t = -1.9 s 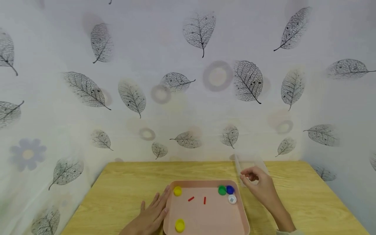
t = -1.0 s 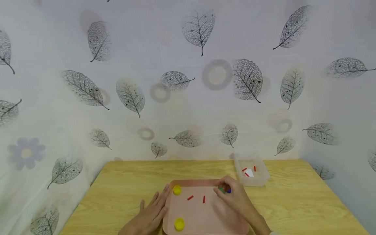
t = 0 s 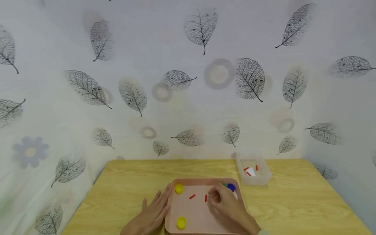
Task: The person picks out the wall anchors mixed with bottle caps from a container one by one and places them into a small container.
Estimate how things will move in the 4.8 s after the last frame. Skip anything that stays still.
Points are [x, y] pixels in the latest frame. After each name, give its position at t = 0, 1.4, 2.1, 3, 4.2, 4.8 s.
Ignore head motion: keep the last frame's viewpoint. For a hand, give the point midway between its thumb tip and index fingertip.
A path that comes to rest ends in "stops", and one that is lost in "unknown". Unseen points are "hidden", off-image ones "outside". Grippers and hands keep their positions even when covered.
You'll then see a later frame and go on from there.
red wall anchor: [206, 198] [207, 196] [211, 191] [222, 180] [244, 165] [253, 164]
right hand: [209, 198] [208, 199] [212, 193] [222, 183] [245, 167] [254, 166]

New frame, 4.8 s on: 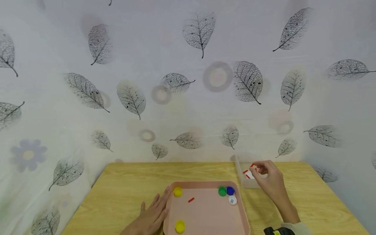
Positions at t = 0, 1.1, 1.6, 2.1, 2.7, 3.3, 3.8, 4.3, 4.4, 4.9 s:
right hand: [253, 168] [255, 169] [255, 169] [255, 169] [254, 169] [248, 168] [239, 170] [229, 175] [227, 176] [217, 183]

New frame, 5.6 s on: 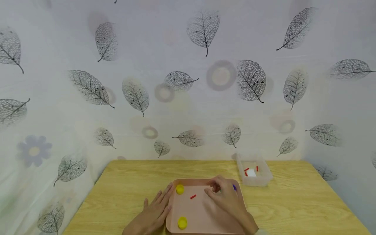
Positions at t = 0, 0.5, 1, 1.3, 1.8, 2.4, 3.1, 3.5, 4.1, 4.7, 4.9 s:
red wall anchor: [193, 196] [193, 196] [193, 196] [193, 196] [193, 197] [192, 197] [195, 195] [198, 193] [205, 189] [217, 181] [221, 179]
right hand: [206, 188] [199, 192] [196, 196] [196, 196] [195, 199] [195, 199] [197, 198] [201, 197] [208, 191] [220, 185] [224, 183]

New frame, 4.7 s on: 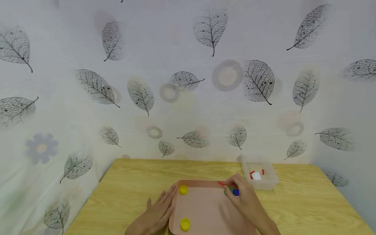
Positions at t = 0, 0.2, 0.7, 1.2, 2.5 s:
red wall anchor: [222, 183] [226, 181] [235, 177] [244, 174] [259, 171]
right hand: [224, 188] [229, 185] [238, 181] [247, 178] [262, 175]

